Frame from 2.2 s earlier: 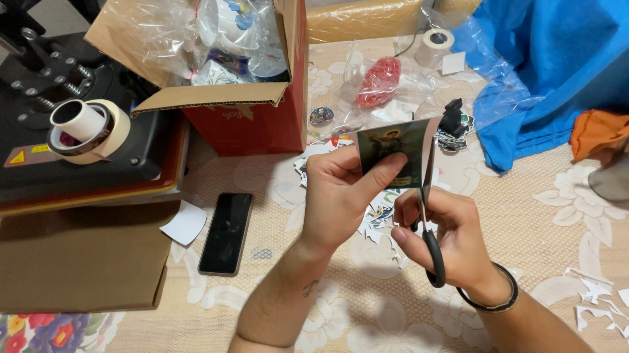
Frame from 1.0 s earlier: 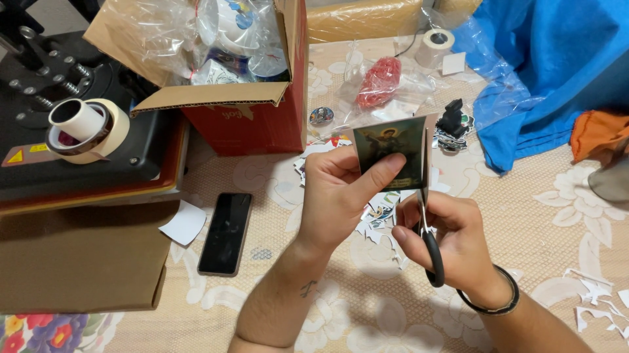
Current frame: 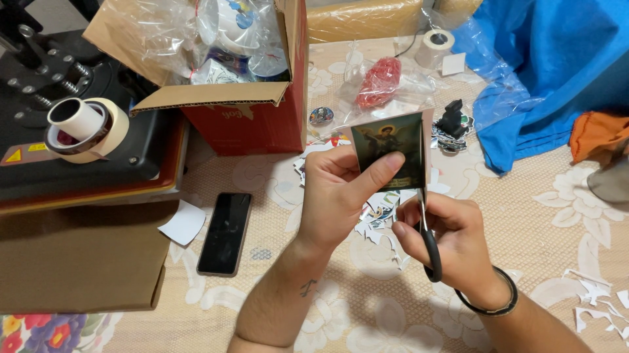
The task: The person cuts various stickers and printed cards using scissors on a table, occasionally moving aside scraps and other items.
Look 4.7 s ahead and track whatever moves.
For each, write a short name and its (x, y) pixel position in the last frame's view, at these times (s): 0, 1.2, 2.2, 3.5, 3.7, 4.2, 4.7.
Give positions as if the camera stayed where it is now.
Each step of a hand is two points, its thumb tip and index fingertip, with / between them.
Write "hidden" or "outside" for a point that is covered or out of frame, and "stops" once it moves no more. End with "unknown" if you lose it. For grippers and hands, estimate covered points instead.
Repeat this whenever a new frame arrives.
green printed saint card: (391, 153) (391, 151) (369, 169) (379, 177) (379, 181) (385, 229) (393, 208)
black-handled scissors: (424, 214) (422, 211) (412, 220) (414, 217) (415, 220) (421, 257) (438, 230)
left hand: (399, 158)/(398, 162) (398, 158)/(400, 162) (373, 143)/(374, 152) (386, 150)/(378, 170) (386, 155)/(385, 166) (394, 203)/(403, 193) (412, 185)/(420, 180)
right hand: (394, 224)/(412, 231) (395, 222)/(409, 230) (385, 233)/(402, 240) (389, 225)/(405, 235) (388, 230)/(401, 237) (395, 264)/(406, 262) (407, 237)/(423, 243)

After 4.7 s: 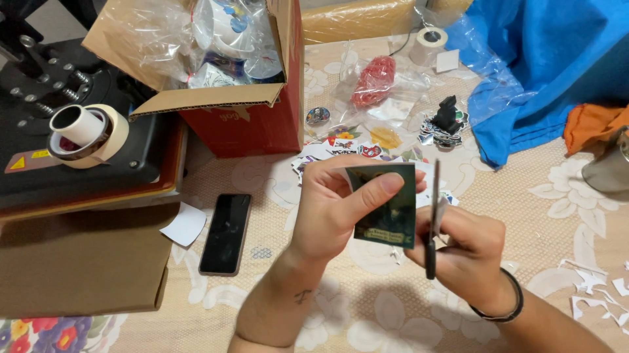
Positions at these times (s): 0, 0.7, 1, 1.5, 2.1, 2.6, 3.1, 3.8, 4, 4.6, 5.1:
green printed saint card: (384, 204) (383, 215) (384, 200) (397, 188) (371, 170) (377, 181) stops
black-handled scissors: (432, 226) (442, 210) (445, 203) (452, 193) (436, 219) (422, 228) stops
left hand: (401, 181)/(410, 176) (394, 222)/(395, 212) (388, 214)/(385, 193) (398, 195)/(396, 198) (397, 175)/(395, 174) (402, 188)/(401, 193) (404, 189)/(398, 203) (405, 189)/(394, 207) (405, 189)/(398, 206) (403, 191)/(402, 198) (404, 191)/(399, 199)
right hand: (402, 233)/(418, 239) (565, 298)/(568, 299) (512, 322)/(512, 318) (415, 204)/(430, 201) (398, 239)/(414, 221) (390, 240)/(404, 241) (390, 240)/(406, 243) (392, 239)/(406, 241) (392, 239)/(408, 243) stops

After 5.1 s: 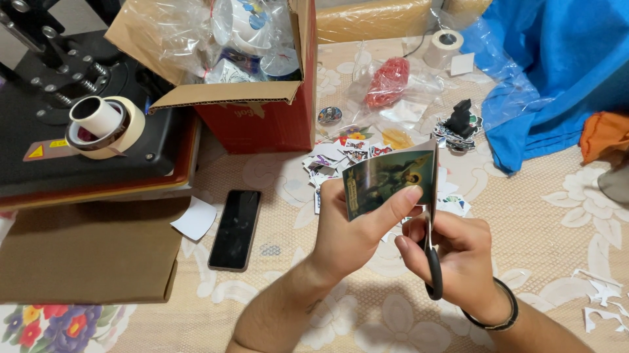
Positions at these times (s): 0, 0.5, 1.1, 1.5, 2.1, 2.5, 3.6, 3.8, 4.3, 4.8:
green printed saint card: (389, 181) (389, 181) (388, 180) (387, 180) (392, 184) (373, 174) (379, 186) stops
black-handled scissors: (430, 227) (430, 226) (429, 223) (429, 223) (432, 225) (428, 230) (436, 240) (437, 240) (435, 236) (433, 232)
left hand: (414, 191)/(408, 199) (414, 189)/(410, 195) (413, 188)/(407, 200) (413, 188)/(411, 195) (417, 192)/(411, 198) (388, 177)/(384, 159) (401, 192)/(390, 196) (400, 193)/(394, 193) (398, 194)/(378, 201) (397, 193)/(389, 193)
right hand: (399, 238)/(415, 246) (400, 236)/(405, 224) (401, 234)/(406, 225) (400, 233)/(406, 230) (403, 233)/(421, 248) (398, 238)/(412, 247) (409, 254)/(429, 260) stops

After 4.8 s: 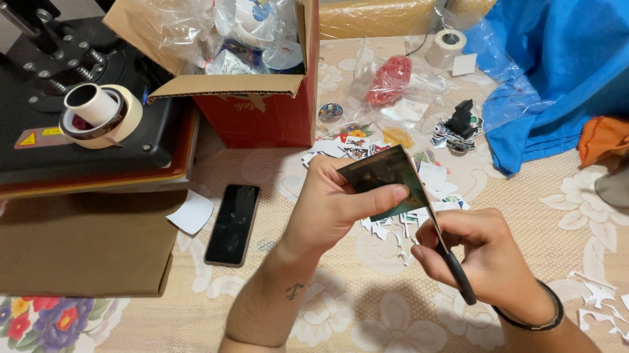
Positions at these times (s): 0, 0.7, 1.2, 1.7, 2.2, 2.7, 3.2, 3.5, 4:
green printed saint card: (385, 182) (391, 190) (391, 193) (391, 192) (391, 192) (390, 195) (401, 203) stops
left hand: (405, 191)/(397, 192) (396, 175)/(400, 174) (398, 177)/(396, 184) (397, 178)/(391, 185) (398, 177)/(397, 177) (397, 176)/(391, 186) (409, 184)/(399, 198) (409, 186)/(404, 195) (413, 188)/(411, 194)
right hand: (412, 248)/(430, 257) (417, 249)/(433, 258) (415, 251)/(434, 261) (414, 249)/(434, 259) (412, 249)/(432, 258) (411, 249)/(433, 260) (416, 247)/(419, 252) (417, 249)/(420, 252) (413, 246)/(414, 244)

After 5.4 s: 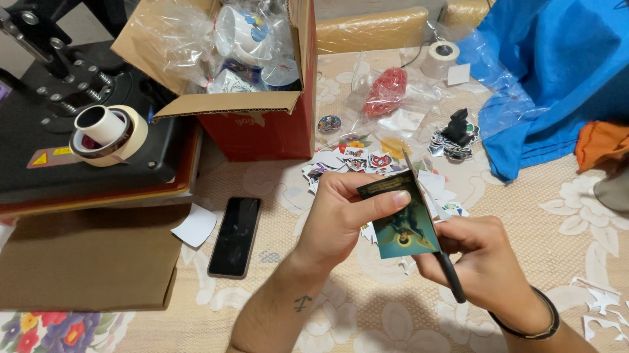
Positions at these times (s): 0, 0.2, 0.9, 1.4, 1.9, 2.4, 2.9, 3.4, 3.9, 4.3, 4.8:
green printed saint card: (399, 214) (398, 214) (394, 212) (395, 204) (427, 180) (401, 172) (400, 174) stops
black-handled scissors: (435, 238) (434, 238) (480, 221) (477, 202) (505, 189) (447, 219) (436, 223) stops
left hand: (406, 197)/(399, 208) (405, 198)/(395, 211) (406, 202)/(403, 185) (397, 211)/(411, 183) (416, 204)/(400, 158) (416, 190)/(397, 209) (417, 190)/(398, 214) stops
right hand: (413, 250)/(423, 256) (414, 251)/(424, 255) (438, 233)/(454, 253) (429, 215)/(450, 216) (453, 196)/(473, 201) (408, 229)/(427, 231) (400, 232)/(420, 238) stops

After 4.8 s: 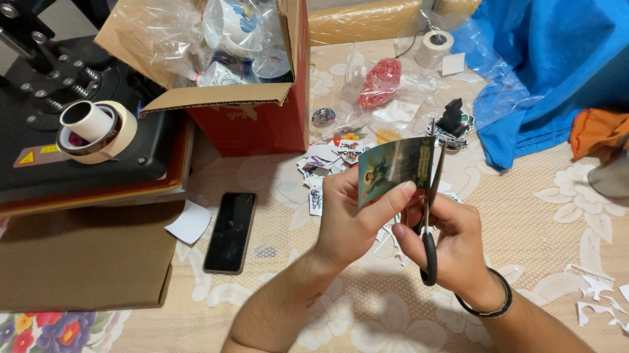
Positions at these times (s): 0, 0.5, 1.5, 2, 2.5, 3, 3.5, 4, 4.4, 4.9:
green printed saint card: (396, 170) (392, 169) (436, 152) (438, 161) (415, 158) (423, 123) (404, 109) (406, 124) (416, 114) (416, 114)
black-handled scissors: (428, 216) (425, 215) (430, 275) (422, 285) (440, 293) stops
small black figurine: (451, 117) (451, 117) (451, 117) (451, 117) (451, 117) (454, 126) (466, 122) (464, 122) (451, 128) (462, 118)
left hand: (409, 186)/(387, 209) (409, 185)/(397, 205) (385, 166)/(387, 163) (397, 172)/(395, 173) (381, 176)/(379, 176) (399, 136)/(398, 137) (386, 122)/(383, 122) (390, 140)/(381, 129) (382, 167)/(377, 143) (356, 143)/(353, 122)
right hand: (395, 225)/(414, 231) (394, 224)/(416, 234) (434, 294)/(442, 285) (438, 315)/(432, 308) (437, 116)/(462, 104) (437, 135)/(455, 123) (448, 131)/(463, 123) (448, 129)/(464, 123) (450, 122)/(462, 117) (447, 115)/(453, 112)

